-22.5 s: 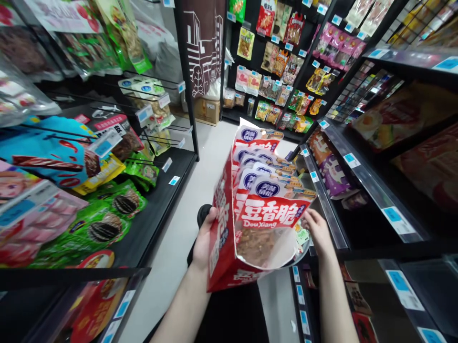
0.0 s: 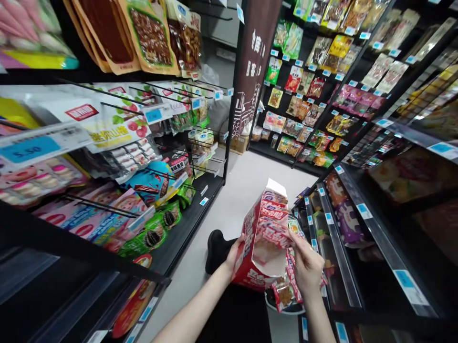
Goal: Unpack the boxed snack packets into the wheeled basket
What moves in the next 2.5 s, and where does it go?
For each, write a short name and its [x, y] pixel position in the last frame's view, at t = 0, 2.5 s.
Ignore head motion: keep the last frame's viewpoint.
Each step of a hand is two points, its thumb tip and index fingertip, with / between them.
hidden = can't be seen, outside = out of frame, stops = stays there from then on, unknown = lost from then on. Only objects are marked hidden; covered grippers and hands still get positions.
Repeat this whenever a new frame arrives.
right hand: [295, 247]/[289, 236] [290, 256]/[282, 255]

